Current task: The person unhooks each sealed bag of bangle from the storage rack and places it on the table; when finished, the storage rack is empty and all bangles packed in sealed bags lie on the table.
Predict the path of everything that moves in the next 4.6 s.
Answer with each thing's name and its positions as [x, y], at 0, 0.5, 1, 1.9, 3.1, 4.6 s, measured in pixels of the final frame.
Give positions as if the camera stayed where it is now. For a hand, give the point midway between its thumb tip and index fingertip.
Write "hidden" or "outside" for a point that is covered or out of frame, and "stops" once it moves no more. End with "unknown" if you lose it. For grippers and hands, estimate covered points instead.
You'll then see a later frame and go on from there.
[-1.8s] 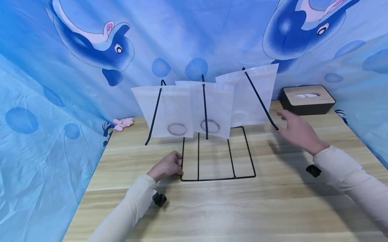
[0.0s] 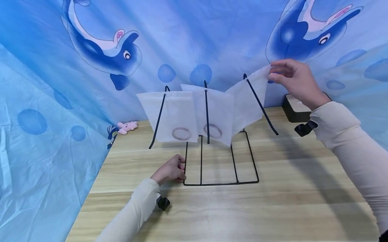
sealed bag with pale white bangle: [247, 101] [248, 106] [252, 104] [260, 122] [271, 145] [301, 163]
right hand: [268, 67] [272, 73] [275, 79] [289, 96] [302, 113] [326, 128]

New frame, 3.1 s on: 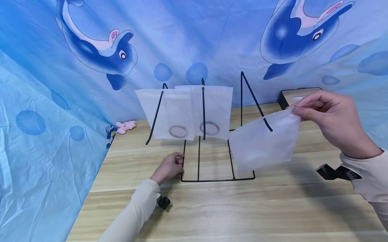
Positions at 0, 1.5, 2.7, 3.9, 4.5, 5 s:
sealed bag with pale white bangle: [265, 141] [293, 155] [284, 148] [284, 150] [286, 159] [286, 159]
right hand: [295, 108] [319, 122] [290, 115] [288, 118] [269, 115] [250, 110]

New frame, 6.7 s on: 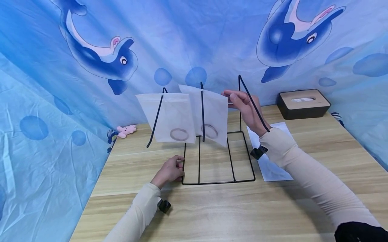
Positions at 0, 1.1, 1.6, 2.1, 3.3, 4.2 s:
sealed bag with dark brown bangle: [208, 115] [209, 117] [207, 122] [205, 129] [209, 146] [209, 163]
right hand: [224, 94] [220, 100] [224, 105] [225, 110] [231, 123] [234, 136]

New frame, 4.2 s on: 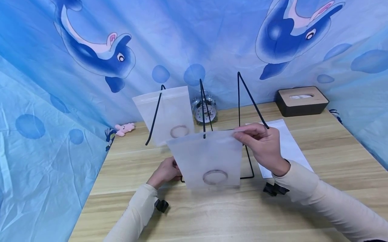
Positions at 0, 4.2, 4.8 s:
sealed bag with dark brown bangle: [208, 161] [324, 142] [324, 142]
right hand: [234, 134] [334, 107] [276, 93]

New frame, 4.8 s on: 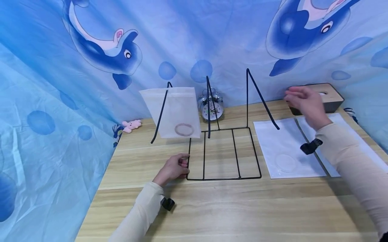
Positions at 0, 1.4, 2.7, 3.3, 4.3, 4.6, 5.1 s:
sealed bag with reddish brown bangle: [173, 113] [173, 113] [173, 113] [180, 111] [176, 125] [175, 125] [175, 137]
left hand: [185, 165] [189, 165] [143, 105] [147, 108] [144, 115] [146, 110] [140, 121]
right hand: [287, 91] [243, 102] stops

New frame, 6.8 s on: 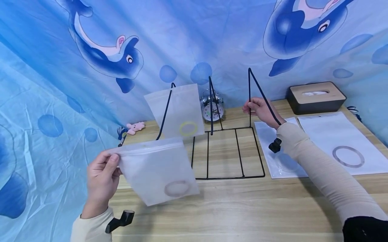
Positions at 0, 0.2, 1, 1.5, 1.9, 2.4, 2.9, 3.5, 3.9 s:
sealed bag with reddish brown bangle: [159, 172] [157, 180] [162, 175] [166, 168] [168, 162] [169, 158] stops
left hand: [115, 156] [115, 159] [137, 152] [147, 144] [152, 141] [155, 136] [152, 137] [147, 138] [146, 135]

